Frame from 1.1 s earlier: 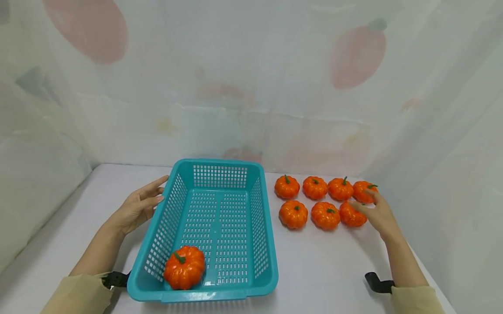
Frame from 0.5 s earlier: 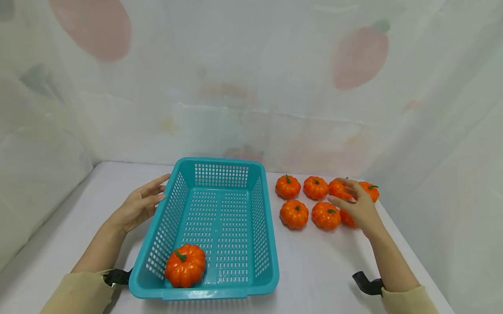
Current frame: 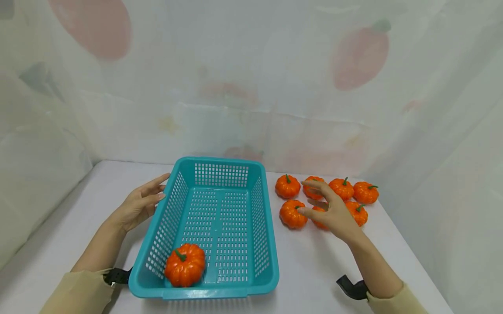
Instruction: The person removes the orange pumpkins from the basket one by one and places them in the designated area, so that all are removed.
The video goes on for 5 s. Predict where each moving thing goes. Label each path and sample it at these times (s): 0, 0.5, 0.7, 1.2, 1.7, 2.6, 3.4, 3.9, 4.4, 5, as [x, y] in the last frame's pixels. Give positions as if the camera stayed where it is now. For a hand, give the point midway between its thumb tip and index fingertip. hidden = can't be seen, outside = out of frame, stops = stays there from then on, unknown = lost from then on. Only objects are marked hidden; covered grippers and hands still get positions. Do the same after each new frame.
orange toy pumpkin: [186, 265] [186, 265] [186, 265] [186, 265] [186, 265] [185, 265] [187, 260] [189, 250] [189, 239] [212, 212]
right hand: [297, 197] [258, 209] [242, 215] [209, 234] [185, 253] [182, 263] [184, 259] [184, 248] [187, 237] [211, 211]

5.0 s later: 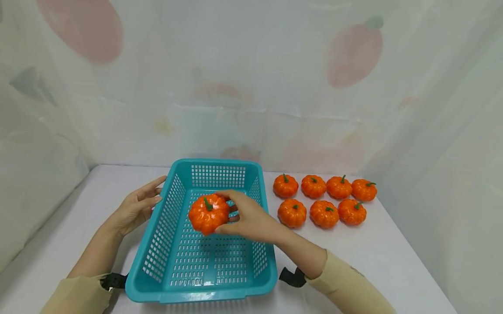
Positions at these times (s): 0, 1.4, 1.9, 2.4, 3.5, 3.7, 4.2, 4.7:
orange toy pumpkin: [209, 214] [310, 176] [343, 180] [373, 189] [379, 212] stops
right hand: [208, 213] [311, 176] [345, 179] [376, 190] [384, 213] [383, 213] [382, 214] [389, 205]

